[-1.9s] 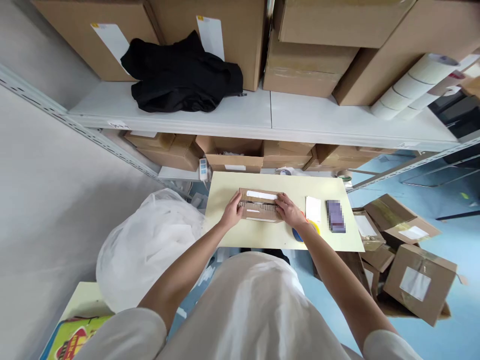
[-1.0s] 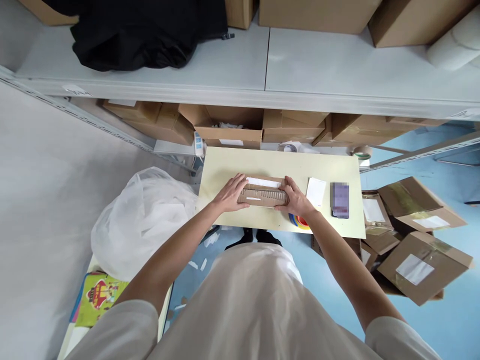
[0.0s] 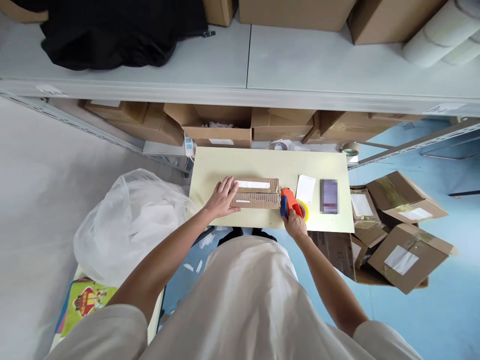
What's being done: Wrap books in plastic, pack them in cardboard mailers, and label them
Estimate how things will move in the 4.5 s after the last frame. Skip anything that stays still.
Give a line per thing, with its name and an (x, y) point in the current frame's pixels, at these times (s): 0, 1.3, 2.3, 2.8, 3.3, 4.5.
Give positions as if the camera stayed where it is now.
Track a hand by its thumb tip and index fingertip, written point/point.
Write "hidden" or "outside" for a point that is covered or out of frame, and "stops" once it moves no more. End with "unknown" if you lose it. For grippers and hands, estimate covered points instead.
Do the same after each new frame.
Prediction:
small cardboard mailer box: (255, 193) (248, 201) (253, 198) (256, 199) (245, 198) (238, 196)
blue and orange tape dispenser: (293, 206) (266, 195) (260, 199) (267, 198) (292, 202) (293, 203)
left hand: (241, 210)/(238, 184) (246, 191)/(246, 195) (226, 195)/(223, 189) (238, 212)/(245, 182) (226, 211)/(231, 181) (272, 220)/(278, 196)
right hand: (281, 217)/(287, 211) (276, 189)/(289, 197) (269, 195)/(280, 202) (272, 195)/(283, 203) (299, 197)/(308, 205) (290, 205)/(297, 208)

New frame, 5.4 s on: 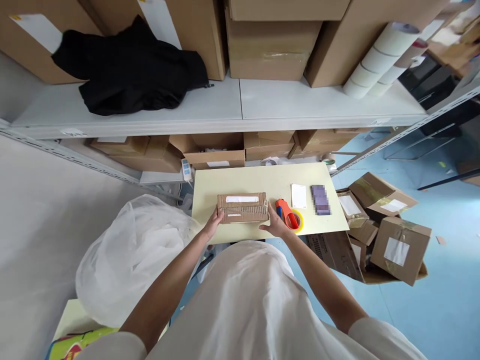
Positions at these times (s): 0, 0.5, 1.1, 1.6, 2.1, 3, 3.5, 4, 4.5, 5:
small cardboard mailer box: (242, 208) (241, 206) (243, 195) (246, 194) (255, 191) (248, 199) (245, 200) (249, 196) (252, 191) (252, 193)
blue and orange tape dispenser: (289, 216) (289, 216) (286, 216) (288, 210) (296, 207) (279, 230) (271, 233) (275, 211) (274, 188) (278, 224)
right hand: (260, 226)/(267, 202) (260, 201)/(259, 199) (281, 225)/(286, 219) (286, 221)/(287, 221) (301, 215)/(300, 218) (278, 227)/(272, 229) (272, 229)/(265, 231) (277, 205)/(269, 208) (276, 184)/(271, 184) (281, 234)/(277, 213)

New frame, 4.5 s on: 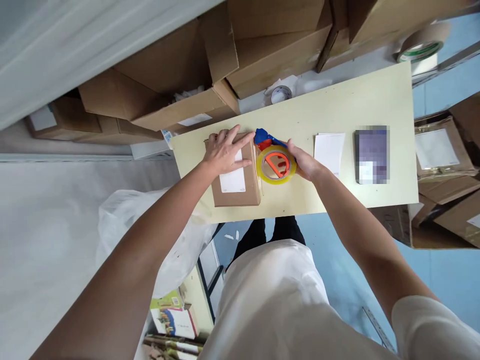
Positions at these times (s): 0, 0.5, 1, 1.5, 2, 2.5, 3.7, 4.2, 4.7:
small cardboard mailer box: (235, 173) (234, 178) (231, 174) (225, 175) (225, 173) (232, 163) (222, 169) (221, 171) (221, 176)
blue and orange tape dispenser: (275, 158) (284, 213) (283, 183) (282, 190) (265, 206) (279, 153) hidden (284, 192) (282, 220)
left hand: (248, 164)/(250, 134) (249, 164)/(251, 135) (232, 168)/(209, 136) (250, 175)/(244, 141) (244, 166)/(229, 135) (248, 172)/(246, 126) (239, 183)/(228, 143) (247, 179)/(238, 139) (247, 180)/(238, 141)
right hand: (280, 148)/(274, 144) (289, 223)/(285, 191) (287, 194)/(288, 166) (289, 202)/(290, 173) (265, 214)/(280, 189) (286, 164)/(281, 138) unknown

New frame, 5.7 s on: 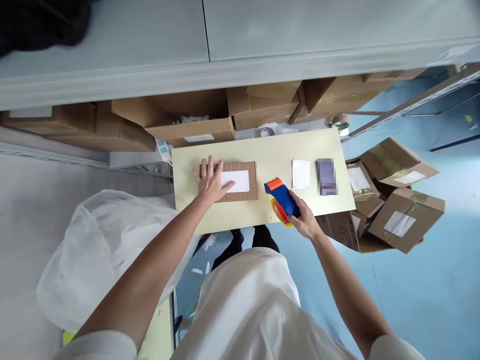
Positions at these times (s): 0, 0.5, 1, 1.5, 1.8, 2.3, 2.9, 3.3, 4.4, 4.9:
small cardboard mailer box: (231, 181) (230, 183) (230, 184) (229, 184) (238, 192) stops
blue and orange tape dispenser: (282, 201) (346, 21) outside (307, 17) stops
left hand: (234, 182)/(223, 161) (224, 191)/(199, 172) (217, 201)/(197, 192) (214, 207)/(212, 200) (208, 206)/(210, 209) (216, 201)/(217, 200) (232, 200)/(227, 184) (301, 203)/(301, 195) (297, 177)/(297, 179) (313, 179)/(303, 179)
right hand: (289, 214)/(290, 190) (324, 76)/(331, 36) (283, 38)/outside (253, 203)/(251, 185) (266, 191)/(265, 182) (260, 193)/(268, 184) (274, 196)/(282, 179) (302, 190)/(300, 174) (309, 180)/(304, 182) (310, 188)/(311, 190)

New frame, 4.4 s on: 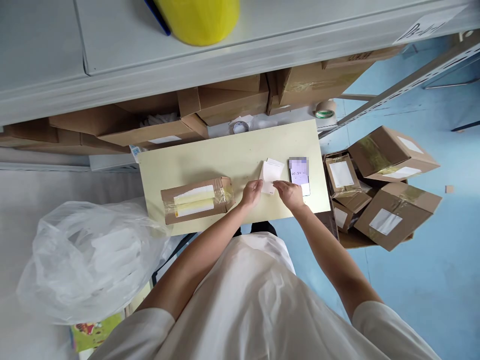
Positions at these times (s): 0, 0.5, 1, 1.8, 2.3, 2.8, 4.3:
white shipping label: hidden hidden hidden (250, 171) (238, 181) (224, 167) (97, 297)
left hand: (262, 181)/(265, 182) (272, 187)/(263, 187) (268, 183)/(258, 169) (261, 176)/(263, 177) (252, 171)/(246, 175) (232, 154)/(228, 157) (67, 325)/(96, 307)
right hand: (275, 185)/(273, 185) (268, 197)/(272, 197) (285, 175)/(289, 169) (256, 179)/(255, 182) (257, 182)/(254, 175) (262, 195)/(259, 185) (110, 307)/(103, 294)

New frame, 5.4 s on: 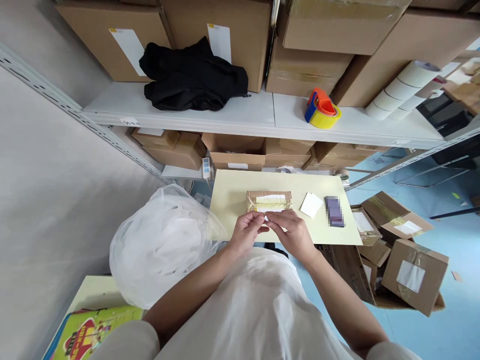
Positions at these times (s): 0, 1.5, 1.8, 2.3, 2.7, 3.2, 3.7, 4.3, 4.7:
white shipping label: (266, 216) (266, 205) (267, 205) (264, 207) (273, 208) (294, 194) (305, 206) (302, 201) (293, 212)
label backing paper: hidden hidden hidden hidden (263, 189) (251, 174) (247, 139) hidden hidden
left hand: (265, 218)/(265, 221) (270, 219)/(270, 224) (270, 218)/(270, 223) (270, 216)/(269, 225) (267, 209)/(264, 212) (240, 164)/(238, 166) (251, 133)/(248, 131) (291, 208)/(290, 206) (280, 215)/(275, 217)
right hand: (269, 224)/(260, 218) (278, 226)/(269, 217) (278, 225)/(270, 216) (272, 221)/(267, 219) (283, 206)/(281, 211) (313, 206)/(310, 211) (316, 213)/(312, 216) (314, 208)/(305, 205) (311, 209)/(309, 215)

